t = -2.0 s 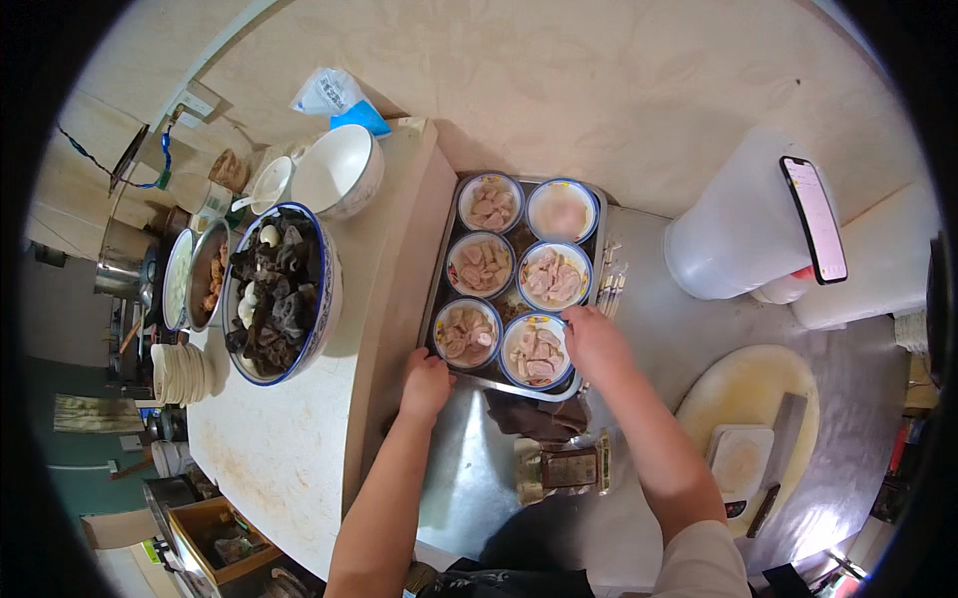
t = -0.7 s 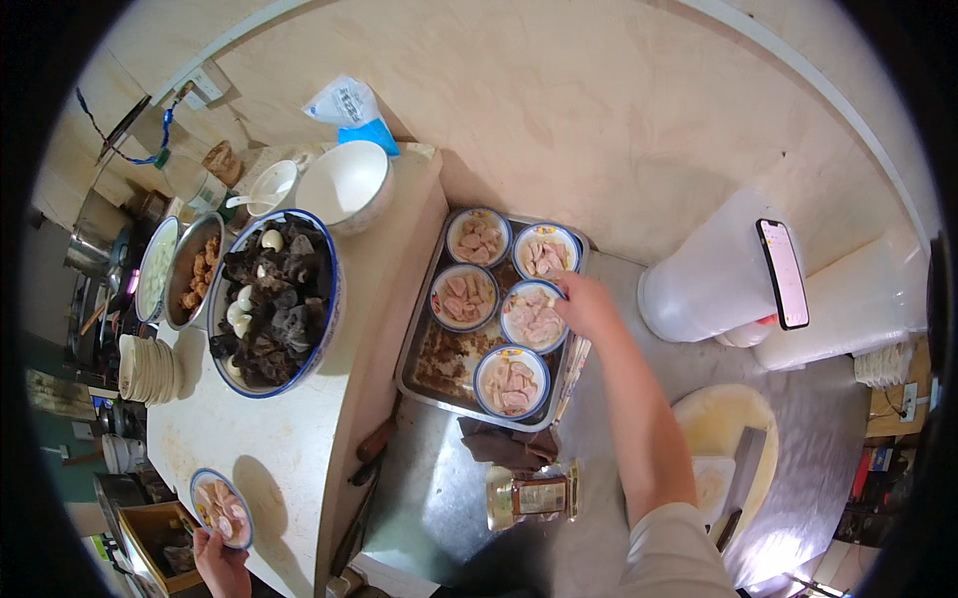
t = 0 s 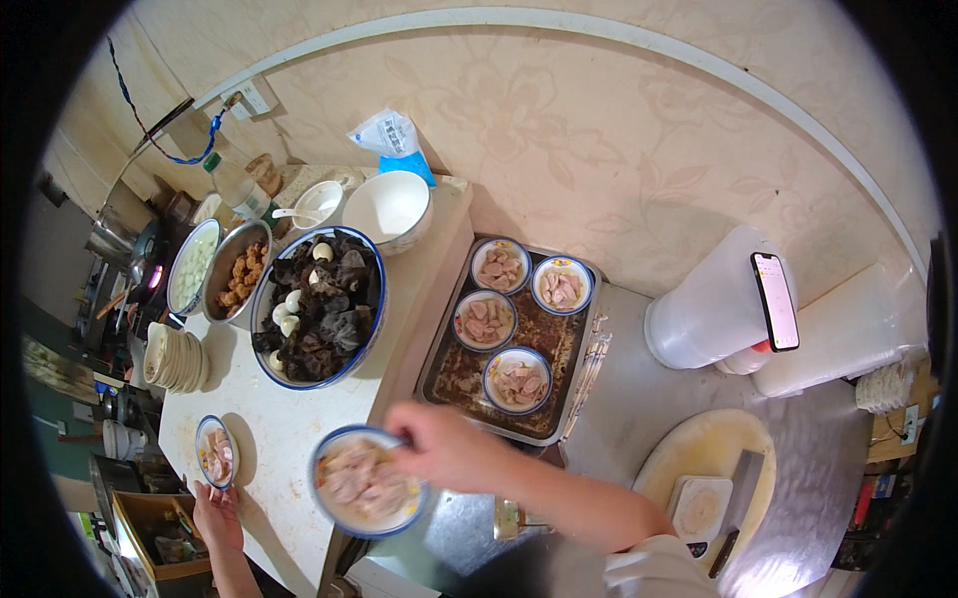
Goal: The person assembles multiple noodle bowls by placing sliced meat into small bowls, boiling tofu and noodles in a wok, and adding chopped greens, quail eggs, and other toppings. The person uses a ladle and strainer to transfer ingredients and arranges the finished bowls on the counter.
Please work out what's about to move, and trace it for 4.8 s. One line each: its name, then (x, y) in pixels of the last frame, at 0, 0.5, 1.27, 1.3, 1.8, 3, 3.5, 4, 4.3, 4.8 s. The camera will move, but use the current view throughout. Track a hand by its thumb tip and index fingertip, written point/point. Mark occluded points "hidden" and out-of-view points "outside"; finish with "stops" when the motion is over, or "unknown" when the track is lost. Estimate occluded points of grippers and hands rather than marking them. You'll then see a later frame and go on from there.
small blue-rimmed bowl of sliced meat: (367, 480) (283, 481) (283, 491) (284, 492) (280, 484) (277, 510) (282, 514) (277, 508) (274, 504) (269, 526)
small blue-rimmed bowl of sliced meat: (485, 320) (485, 320) (489, 321) (490, 321) (553, 309) (474, 361) (482, 331) (488, 342) stops
small blue-rimmed bowl of sliced meat: (500, 266) (500, 266) (500, 266) (500, 266) (500, 266) (500, 266) (500, 266) (500, 260) (540, 271) (456, 492)
left hand: (195, 482)/(208, 482) (238, 520)/(247, 517) (255, 509)/(260, 505) (256, 509)/(261, 505) (275, 520)/(270, 500) (264, 532)/(264, 525) (273, 539)/(272, 531) (266, 540)/(267, 531) (263, 529)/(263, 518) (243, 543)/(243, 539)
right hand: (397, 456)/(404, 438) (307, 466)/(315, 445) (513, 316)/(520, 311) (514, 316)/(522, 310) (591, 318)/(599, 313) (507, 362)/(517, 354) (508, 312)/(519, 318) (515, 273)/(513, 276) (555, 293)/(563, 294) (516, 474)/(521, 471)

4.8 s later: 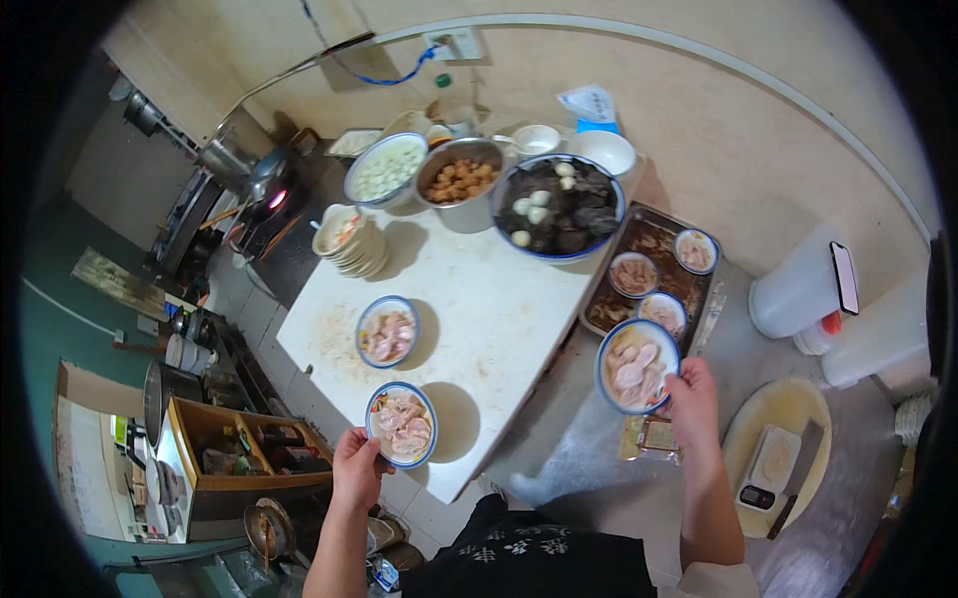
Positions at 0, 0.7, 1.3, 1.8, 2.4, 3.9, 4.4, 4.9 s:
small blue-rimmed bowl of sliced meat: (401, 425) (393, 323) (395, 345) (399, 371) (399, 371) (345, 408) (402, 476) (402, 476)
small blue-rimmed bowl of sliced meat: (638, 366) (434, 382) (455, 436) (455, 436) (455, 436) (380, 464) (391, 505) (391, 505)
left hand: (370, 437)/(370, 434) (306, 336)/(311, 338) (383, 403)/(392, 398) (416, 547)/(414, 555) (340, 474)/(333, 440) (337, 413)/(351, 379) (320, 464)/(320, 467) (222, 501)/(223, 507)
right hand: (664, 374)/(669, 372) (491, 394)/(516, 383) outside outside (488, 572)/(499, 564) (369, 436)/(410, 423) (341, 476)/(344, 468) (303, 465)/(296, 464)

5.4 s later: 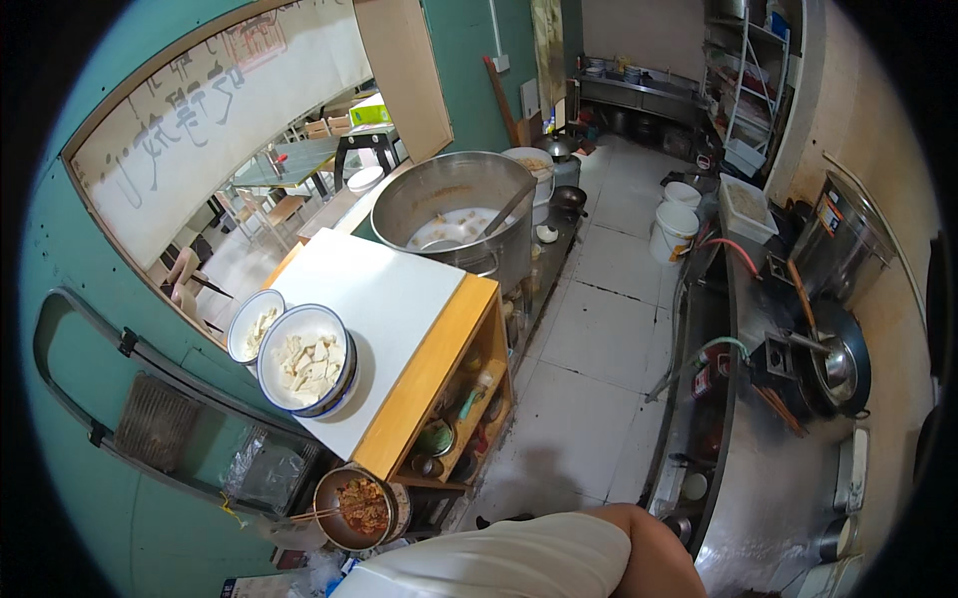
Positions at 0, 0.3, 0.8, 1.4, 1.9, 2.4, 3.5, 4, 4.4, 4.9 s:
left hand: outside (765, 533)/(772, 528) (828, 467)/(836, 458) (801, 413)/(794, 424) (787, 455)/(785, 462) (745, 454)/(750, 459) (731, 361)/(727, 365) (701, 380)/(702, 383) (679, 388)/(681, 390) (680, 399)/(683, 403)
right hand: (654, 552)/(657, 547) (693, 499)/(693, 495) (755, 440)/(754, 437) (775, 405)/(779, 400) (782, 443)/(788, 436) (763, 463)/(753, 453) (708, 408)/(705, 419) (487, 444)/(488, 438) (433, 473)/(432, 464) (419, 488)/(413, 475)

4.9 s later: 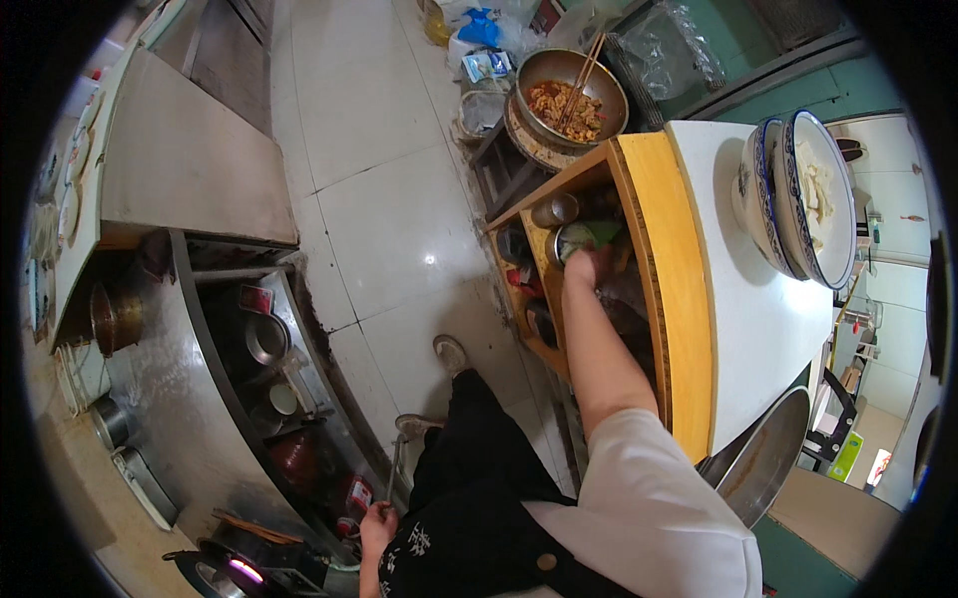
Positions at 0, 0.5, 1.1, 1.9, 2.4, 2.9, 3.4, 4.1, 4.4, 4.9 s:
green seasoning packet: (590, 236) (537, 308) (411, 426) (249, 588) (204, 577) (199, 572) (200, 573) (200, 568) (198, 552) (203, 575)
long-handled steel ladle: (231, 591) (231, 591) (231, 591) (231, 591) outside outside outside outside outside outside
left hand: (391, 510)/(385, 505) (434, 456)/(392, 404) (425, 451)/(367, 426) outside/(320, 588) outside outside outside outside outside outside
right hand: (590, 236)/(603, 244) (552, 327)/(560, 327) (404, 483)/(400, 386) (253, 591)/(234, 584) (204, 587)/(199, 577) (193, 582)/(189, 570) (192, 583)/(189, 572) (193, 578)/(189, 566) (193, 561)/(188, 550) (207, 588)/(197, 578)

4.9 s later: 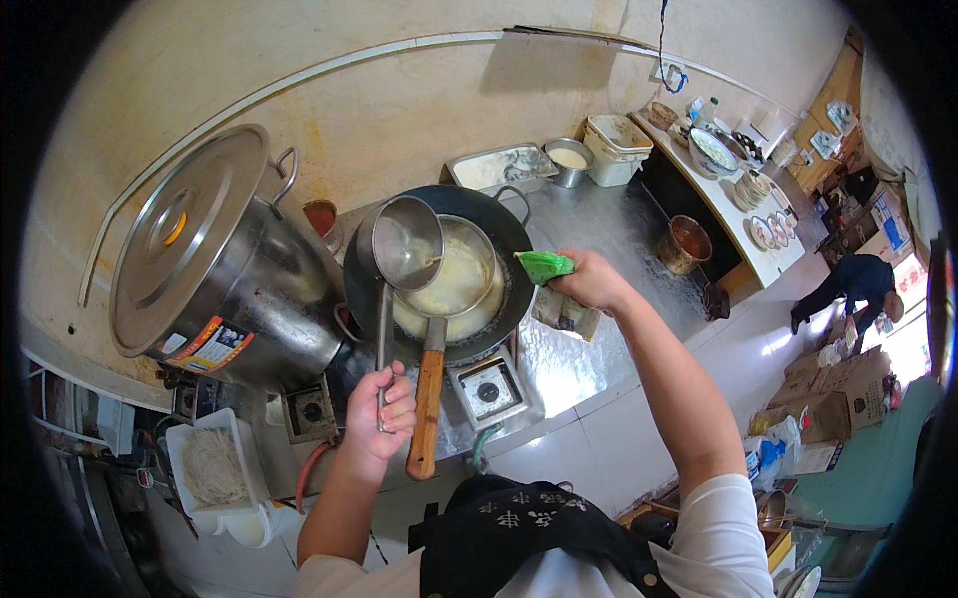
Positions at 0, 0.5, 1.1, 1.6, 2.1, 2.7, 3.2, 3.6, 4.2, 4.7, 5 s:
green seasoning packet: (557, 287) (507, 283) (635, 375) (710, 508) (705, 556) (695, 551) hidden hidden hidden hidden hidden
long-handled steel ladle: (404, 242) (426, 232) (428, 253) (471, 278) (471, 278) hidden hidden hidden hidden hidden hidden
left hand: (387, 370)/(396, 367) (412, 392)/(424, 386) (404, 363)/(401, 365) (362, 382)/(355, 372) (388, 280)/(357, 257) (649, 496)/(651, 492) (558, 588)/(575, 585) outside outside outside outside
right hand: (551, 286)/(547, 269) (518, 288)/(516, 276) (640, 380)/(645, 359) (713, 509)/(721, 509) (707, 554)/(701, 566) (683, 546)/(678, 556) outside outside outside outside outside

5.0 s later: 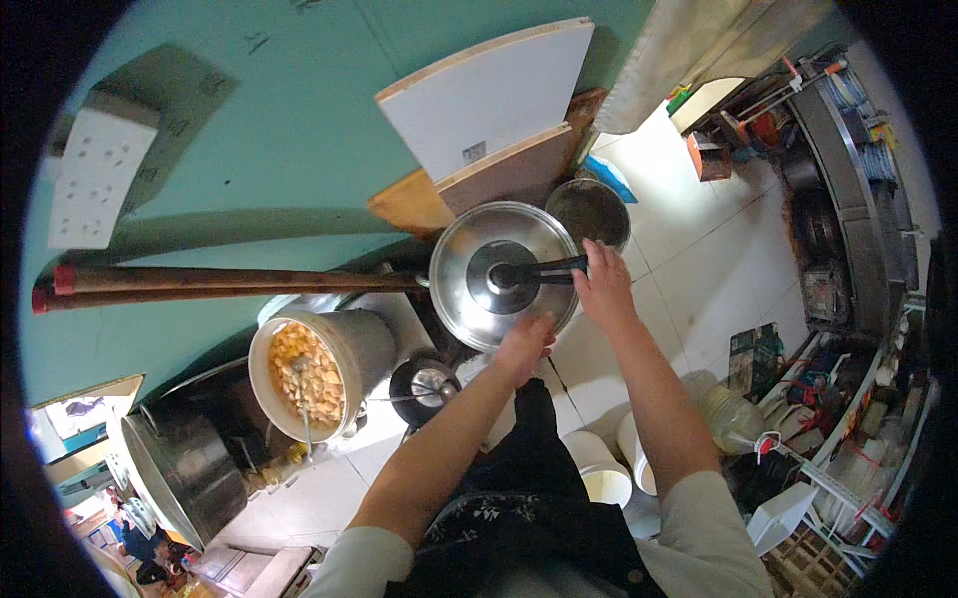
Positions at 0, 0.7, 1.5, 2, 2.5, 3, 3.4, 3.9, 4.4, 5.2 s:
steel pot lid with black handle: (504, 277) (422, 353) (409, 362) (432, 327) (498, 280) stops
left hand: (547, 317)/(550, 322) (438, 445)/(443, 439) (420, 455)/(425, 451) (433, 420)/(436, 414) (501, 335)/(507, 334) (493, 341)/(482, 341) (416, 512)/(413, 501) (464, 573)/(469, 573) (440, 579)/(443, 577) (468, 569)/(471, 567)
right hand: (583, 276)/(590, 255) (519, 283)/(534, 272) (517, 288)/(506, 288) (508, 292)/(496, 277) (638, 350)/(634, 340) (591, 405)/(589, 396) (437, 467)/(431, 461) (253, 447)/(255, 441) (260, 436)/(261, 430) (248, 428)/(248, 426)

